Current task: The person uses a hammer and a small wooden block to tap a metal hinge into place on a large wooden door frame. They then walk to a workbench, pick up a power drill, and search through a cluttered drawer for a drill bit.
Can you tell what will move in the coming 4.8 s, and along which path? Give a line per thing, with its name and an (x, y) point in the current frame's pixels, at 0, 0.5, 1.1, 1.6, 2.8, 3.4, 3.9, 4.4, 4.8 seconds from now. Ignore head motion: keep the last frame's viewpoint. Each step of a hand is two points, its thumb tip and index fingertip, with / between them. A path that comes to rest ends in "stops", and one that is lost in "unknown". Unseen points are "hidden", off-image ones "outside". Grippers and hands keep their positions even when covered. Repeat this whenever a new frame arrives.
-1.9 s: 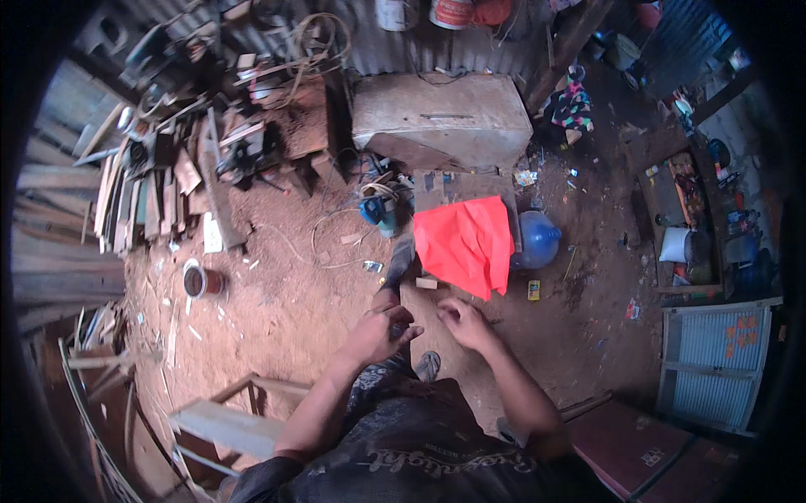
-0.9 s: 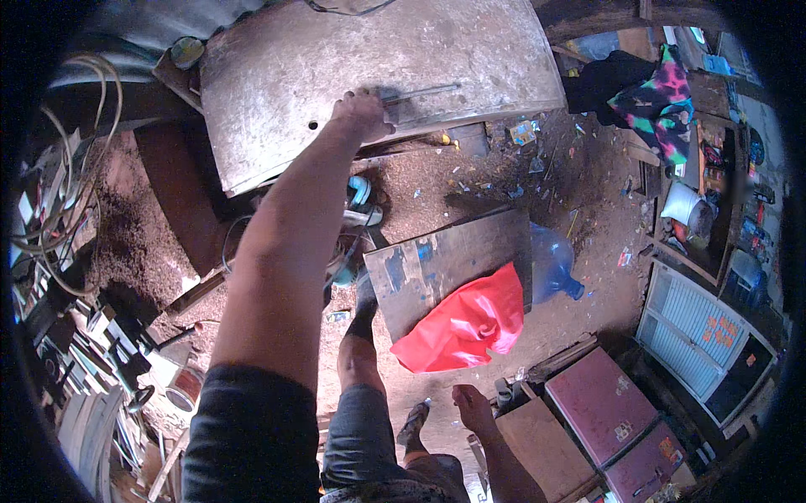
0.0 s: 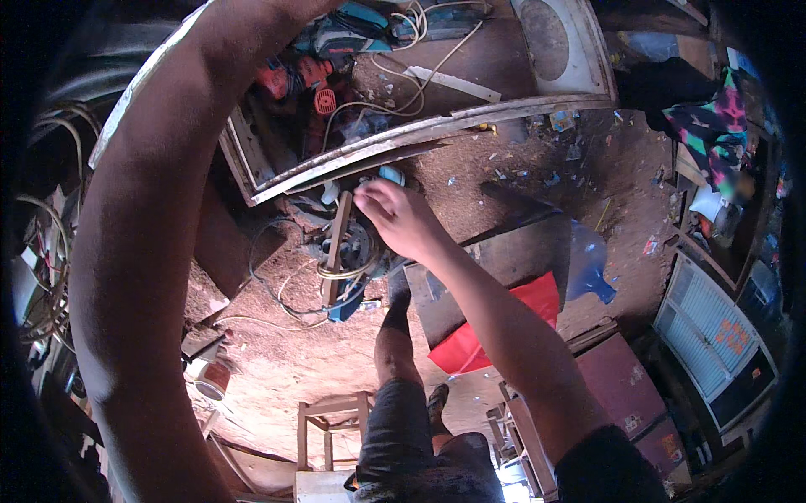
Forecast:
grey metal chest lid: (145, 86) (232, 8) outside outside (458, 81) stops
red power drill: hidden hidden hidden (412, 304) (494, 472) (525, 482) (523, 477) (532, 482) (545, 494)
left hand: outside outside outside (356, 21)/outside (487, 457)/(479, 453) (526, 472)/(516, 478) (517, 472)/(519, 469) (525, 494)/(538, 489) (536, 499)/(552, 495)
right hand: (350, 202)/(354, 195) (228, 84)/(238, 80) (261, 76)/(279, 71) (421, 392)/(427, 371) (493, 502)/(499, 487) (504, 502)/(516, 494) (497, 502)/(498, 492) (497, 489)/(497, 483) outside/(519, 498)

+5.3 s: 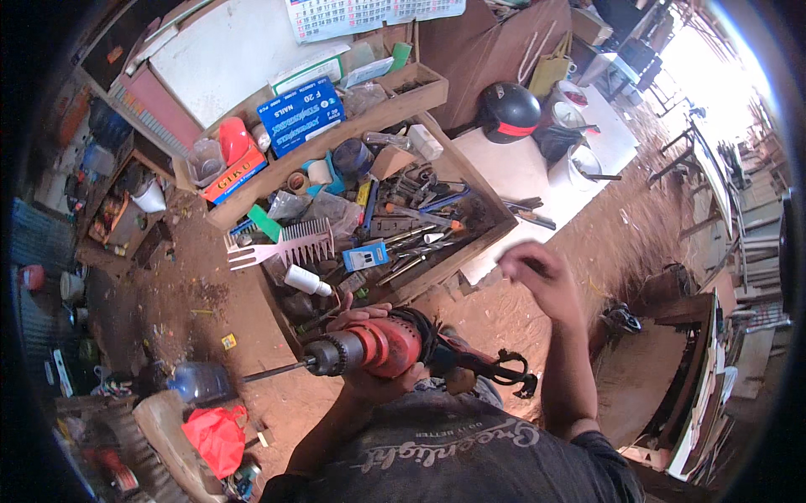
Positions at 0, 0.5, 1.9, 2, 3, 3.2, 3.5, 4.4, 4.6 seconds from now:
red power drill: (388, 346) (396, 332) (380, 323) (381, 323) (388, 330) (391, 333) (395, 336) stops
small blue and white package: (365, 257) (365, 257) (365, 257) (365, 257) (365, 257) (365, 257) (365, 257) (376, 228) (370, 237)
orange-tipped utility knife: (424, 216) (424, 216) (424, 216) (424, 216) (424, 216) (424, 216) (424, 216) (417, 223) (417, 247)
left hand: (419, 364)/(363, 313) (427, 343)/(371, 307) (415, 327)/(362, 303) (416, 327)/(362, 303) (425, 338)/(360, 306) (427, 343)/(362, 313) (429, 347)/(363, 317) stops
right hand: (506, 271)/(503, 263) (405, 234)/(407, 234) (491, 261)/(493, 244) (490, 261)/(494, 243) (503, 217)/(504, 207) (505, 218)/(506, 211) (503, 216)/(502, 212) (451, 228)/(456, 215) (453, 248)/(453, 236)

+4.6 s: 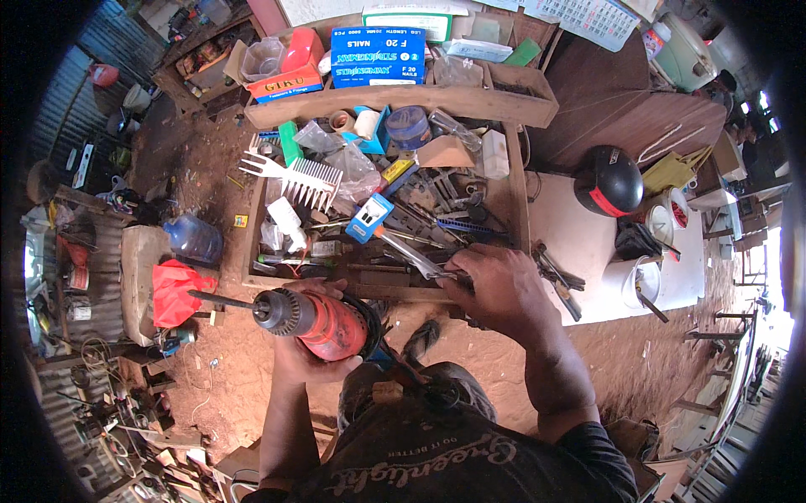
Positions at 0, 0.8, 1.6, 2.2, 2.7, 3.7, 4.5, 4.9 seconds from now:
small blue and white package: (369, 218) (369, 218) (417, 172) hidden hidden (406, 222) stops
orange-tipped utility knife: (413, 255) (418, 274) stops
clear plastic bag: (354, 171) (354, 171) (354, 171) (354, 171) (347, 173) (406, 134) (376, 168) (381, 169)
left hand: (359, 359)/(316, 287) (359, 360)/(321, 290) (359, 370)/(327, 300) (358, 368)/(323, 297) (350, 365)/(314, 294) (356, 356)/(321, 290) (357, 354)/(324, 286) (360, 348)/(334, 289)
right hand: (448, 280)/(460, 267) (438, 222)/(429, 200) (415, 192)/(423, 157) (384, 218)/(400, 184) (365, 200)/(359, 173) (418, 144)/(427, 130) (400, 177)/(399, 155) (400, 170)/(397, 143)

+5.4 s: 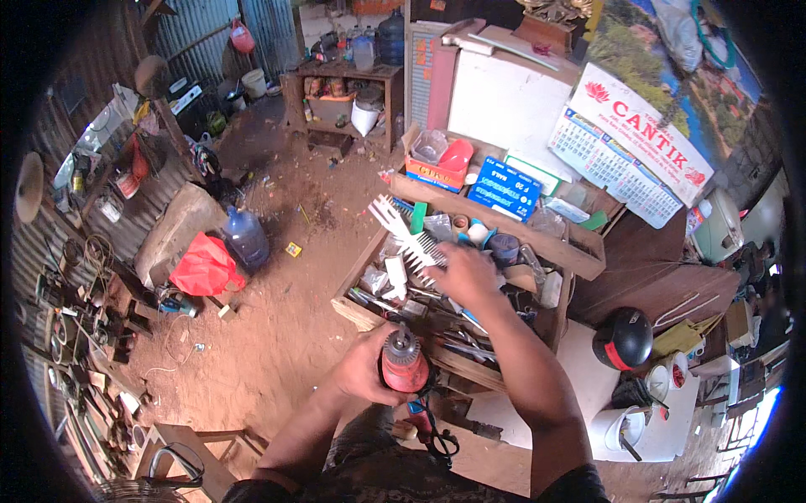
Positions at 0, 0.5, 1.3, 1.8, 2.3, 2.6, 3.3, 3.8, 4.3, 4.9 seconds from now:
red power drill: (403, 366) (404, 372) (406, 372) (403, 372) (393, 366) (394, 363) (401, 366) (400, 367) (400, 372) (383, 371)
white wide-tooth comb: (412, 245) (458, 231) (444, 242) stops
small metal drill bit: hidden hidden hidden (506, 306) (530, 368) (545, 422) (503, 479) (471, 500) (474, 465) (558, 338)
right hand: (431, 268)/(445, 246) (480, 248)/(498, 235) (463, 250)/(484, 235) (515, 293)/(501, 286) (520, 376)/(528, 365) (527, 425)/(547, 420) (482, 477)/(502, 479) (450, 497)/(467, 496) (466, 463)/(478, 462) (548, 348)/(552, 344)

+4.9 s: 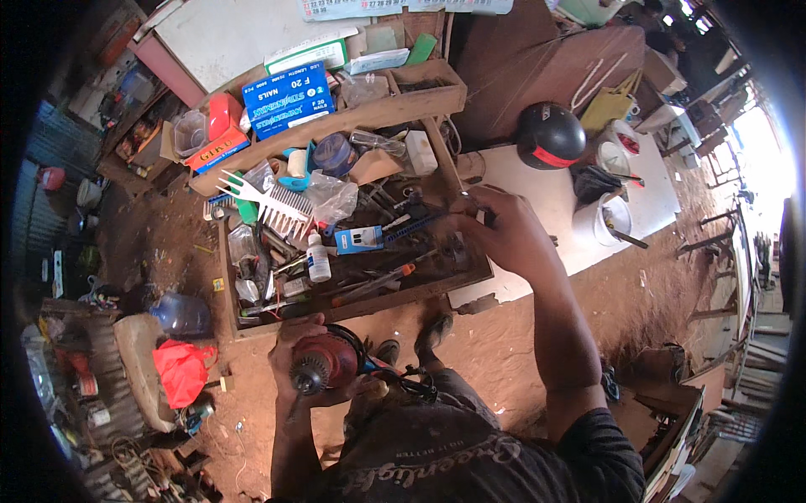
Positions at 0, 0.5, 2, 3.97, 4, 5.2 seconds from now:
clear plastic tube: (377, 143) (377, 143) (377, 143) (374, 129) (371, 95) (360, 82)
right hand: (463, 220)/(466, 211) (411, 244)/(412, 234) (412, 216)/(404, 200) (391, 146)/(387, 120) (394, 129)/(392, 103) (399, 188)/(397, 160)

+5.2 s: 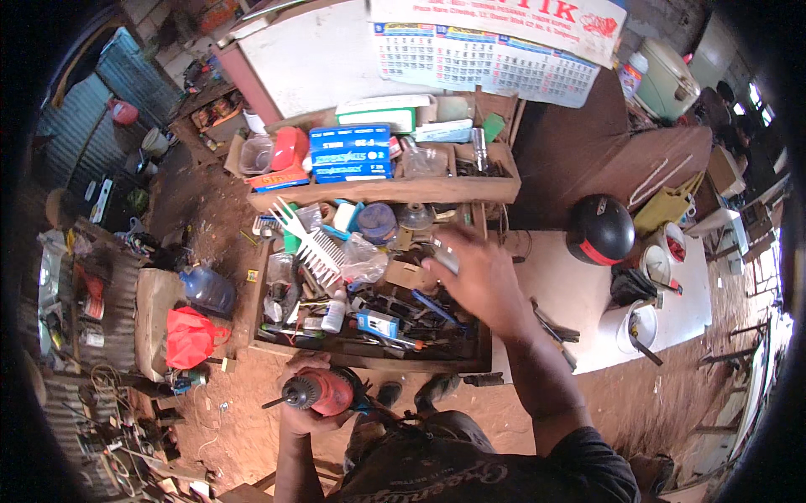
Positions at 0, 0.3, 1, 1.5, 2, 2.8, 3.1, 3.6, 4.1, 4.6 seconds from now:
red power drill: (326, 391) (331, 386) (333, 387) (337, 388) (334, 386) (338, 388) (342, 390) (338, 392) (346, 392) (343, 383)
white wide-tooth comb: (314, 246) (314, 246) (314, 246) (314, 246) (310, 239) (298, 246) (297, 255) (295, 273) (293, 293) (293, 293)
blue tape dispenser: (344, 220) (344, 220) (337, 224) (390, 225) (380, 224) (363, 222) stops
round blue container: (377, 223) (374, 219) hidden hidden hidden (422, 241) stops
right hand: (429, 267)/(435, 239) (377, 244)/(373, 214) (369, 241)/(370, 213) (407, 234)/(412, 207) (348, 222)/(371, 208) (310, 309)/(309, 275) (330, 263)/(347, 237) (334, 251)/(345, 234) (333, 309)/(332, 280) (405, 321)/(402, 313)

